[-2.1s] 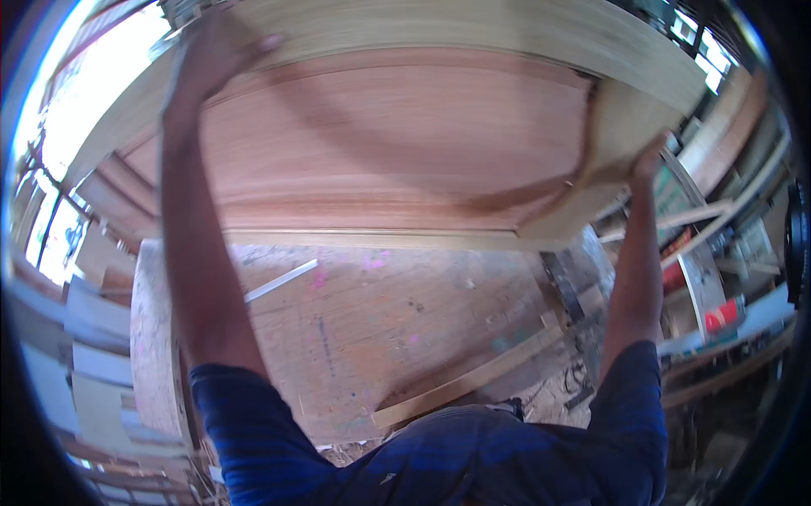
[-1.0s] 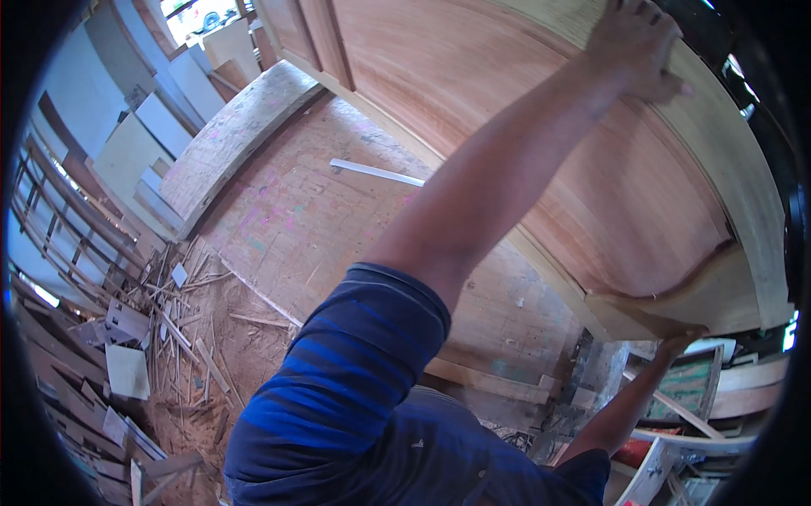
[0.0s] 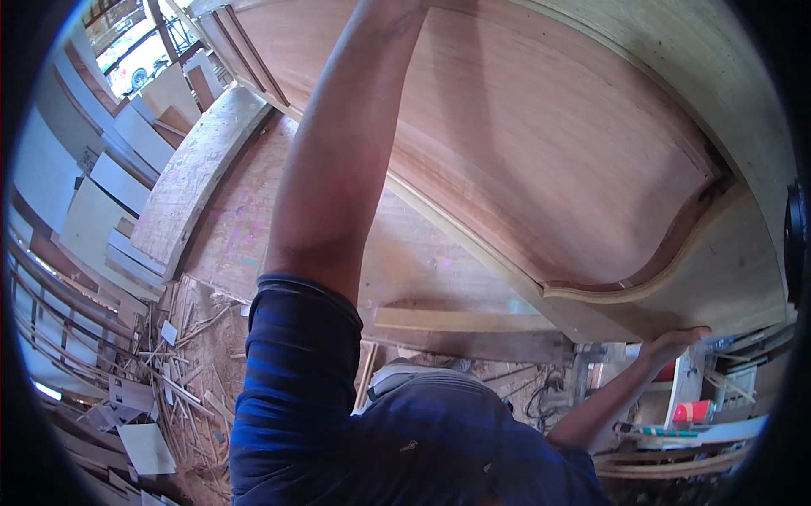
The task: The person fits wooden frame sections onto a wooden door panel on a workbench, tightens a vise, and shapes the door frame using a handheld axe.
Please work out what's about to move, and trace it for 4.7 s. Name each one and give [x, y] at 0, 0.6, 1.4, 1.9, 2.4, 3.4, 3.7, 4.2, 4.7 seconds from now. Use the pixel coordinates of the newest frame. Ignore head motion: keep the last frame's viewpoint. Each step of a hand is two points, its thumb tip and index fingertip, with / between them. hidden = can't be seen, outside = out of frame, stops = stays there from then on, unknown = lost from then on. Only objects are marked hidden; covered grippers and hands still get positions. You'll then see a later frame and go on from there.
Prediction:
wooden panel door: [469, 126] [358, 337] hidden hidden hidden hidden [80, 432] [73, 406] [78, 357]
right hand: [710, 337]/[701, 322] [565, 489]/[591, 457] outside outside outside unknown

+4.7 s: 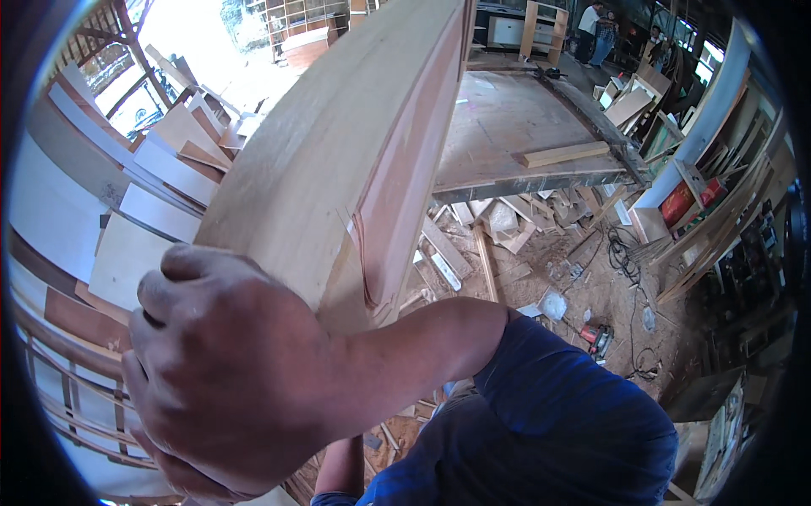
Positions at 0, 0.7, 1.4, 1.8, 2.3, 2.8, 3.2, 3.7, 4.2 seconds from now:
wooden panel door: [380, 152] [320, 126] [280, 106] [264, 101] [256, 147] [247, 130] [257, 90] [164, 92] [153, 63]
left hand: [344, 375]/[317, 364] [264, 301]/[251, 286] [236, 246]/[235, 231] [232, 235]/[232, 226] [274, 260]/[290, 270] [285, 257]/[291, 265] [271, 209]/[271, 217] [193, 145]/[219, 131] [153, 78]/[144, 62]
right hand: [169, 420]/[195, 385] [102, 218]/[124, 218] [117, 148]/[134, 147] [119, 133]/[147, 125] [116, 161]/[138, 117] [120, 92]/[148, 79] [147, 68]/[169, 53] [146, 67]/[173, 51] [158, 71]/[163, 50]

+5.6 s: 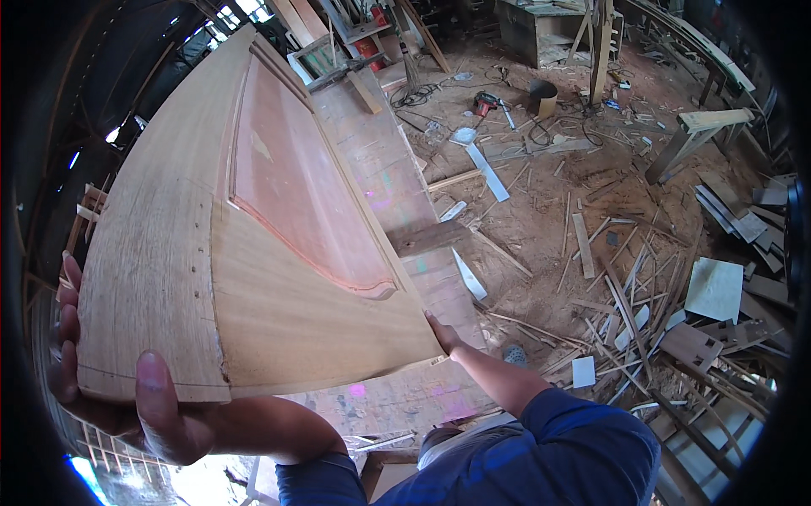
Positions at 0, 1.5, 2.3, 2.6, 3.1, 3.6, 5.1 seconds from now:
wooden panel door: [285, 177] [214, 244] [211, 208] [220, 179] [229, 190] [175, 213] [243, 190]
left hand: [142, 377]/[69, 332] [125, 399]/[87, 386] [111, 354]/[83, 334] [127, 268]/[96, 266] [137, 242]/[103, 235] [133, 229]/[112, 223] [100, 385]/[107, 366]
right hand: [428, 312]/[425, 332] [372, 344]/[376, 358] [376, 324]/[372, 336] [364, 294]/[358, 308] [352, 285]/[363, 284] [239, 307]/[236, 230] [370, 321]/[373, 337]

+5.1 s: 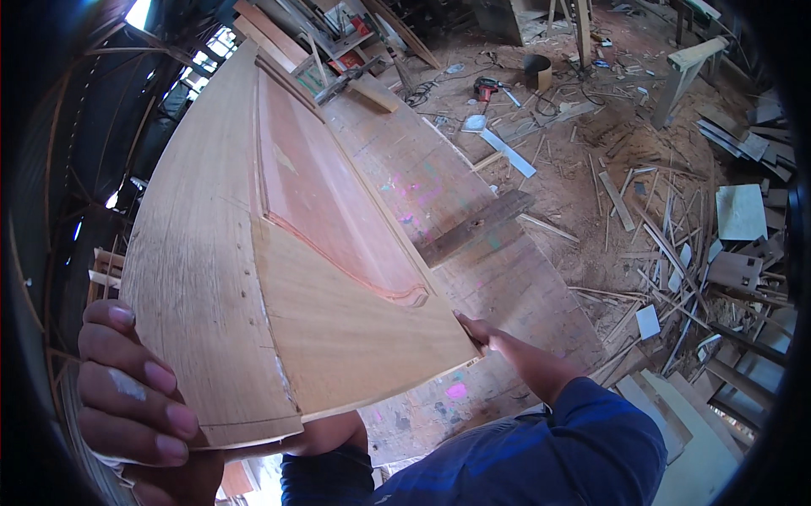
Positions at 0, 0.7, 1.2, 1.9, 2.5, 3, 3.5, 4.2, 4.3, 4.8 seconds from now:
wooden panel door: [310, 177] [304, 235] [306, 228] [390, 151] [399, 127] [372, 86] [364, 71] [397, 70] [399, 50] [395, 58]
thin wooden strip: [522, 245] [522, 245] [522, 245] [522, 245] [522, 245] [522, 245] [522, 245] [541, 255] [571, 261] [608, 229]
right hand: [454, 313]/[456, 332] [459, 342]/[458, 356] [452, 344]/[450, 361] [509, 313]/[500, 327] [497, 367]/[506, 313] [455, 263]/[454, 206] [439, 233]/[438, 179] [511, 275]/[505, 253] [545, 284]/[537, 271] [627, 260]/[620, 257]

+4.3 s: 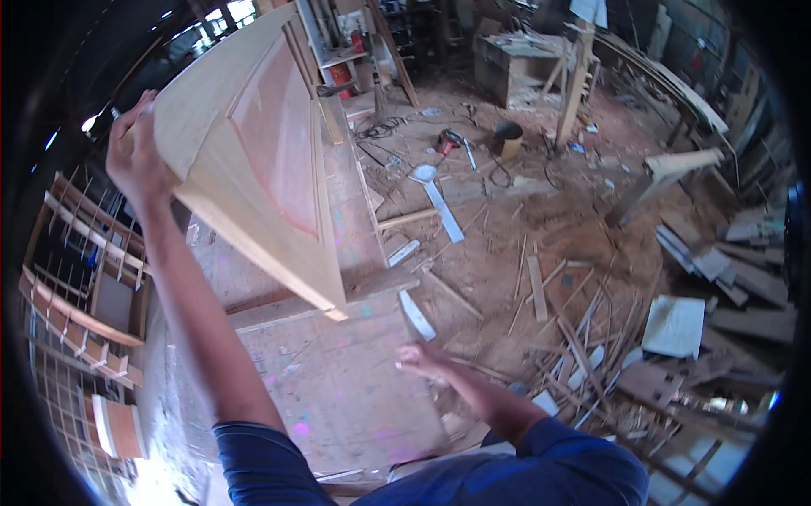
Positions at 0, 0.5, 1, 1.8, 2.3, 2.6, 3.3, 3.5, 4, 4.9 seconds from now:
wooden panel door: [266, 133] [303, 117] [292, 95] [298, 62] [297, 52] [288, 53] [280, 54] [269, 80] [258, 104] [259, 134]
thin wooden strip: [400, 364] [486, 331] hidden hidden hidden hidden hidden hidden hidden hidden
left hand: [146, 108]/[150, 103] [109, 140]/[114, 128] [100, 163]/[100, 161] [202, 58]/[187, 53] [203, 60]/[192, 62] unknown
right hand: [396, 366]/[398, 350] [503, 363]/[501, 356] [391, 180]/[380, 170] [231, 55]/[221, 41] [268, 26]/[263, 16] [272, 22]/[268, 12] [252, 31]/[245, 25] [240, 42]/[232, 40] [211, 76]/[206, 78] [208, 139]/[206, 139]

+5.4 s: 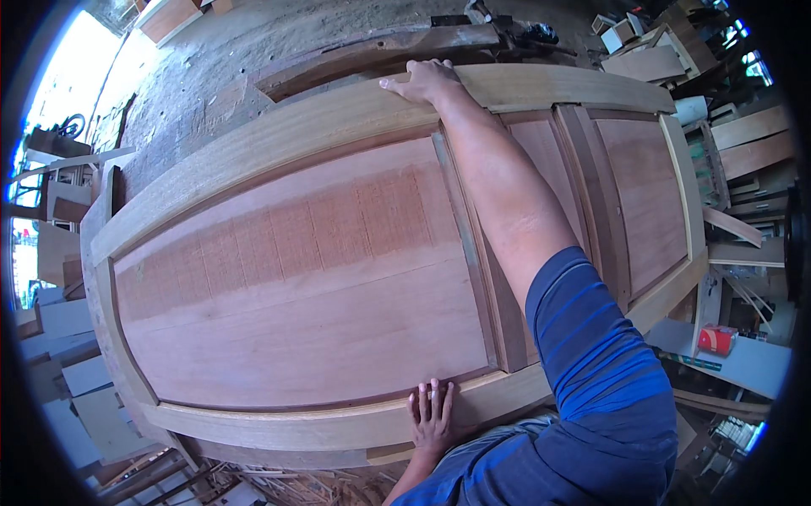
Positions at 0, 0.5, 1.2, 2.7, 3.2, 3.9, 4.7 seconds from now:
wooden panel door: [405, 247] [393, 256] [396, 210] [410, 239] [409, 233] [429, 210] [429, 210]
narrow pale wooden plank: [393, 453] [393, 453] [393, 453] [393, 453] [487, 398] [581, 402] [614, 344]
left hand: [479, 424]/[451, 386] [471, 426]/[443, 386] [453, 411]/[430, 378] [513, 384]/[479, 366] [481, 417]/[479, 404] [607, 359]/[616, 344] [605, 336]/[598, 315]
right hand: [381, 86]/[413, 71] [390, 102]/[409, 69] [495, 368]/[503, 334] [640, 290]/[634, 286] [626, 284]/[632, 285] [652, 307]/[650, 296] [645, 313]/[645, 297]

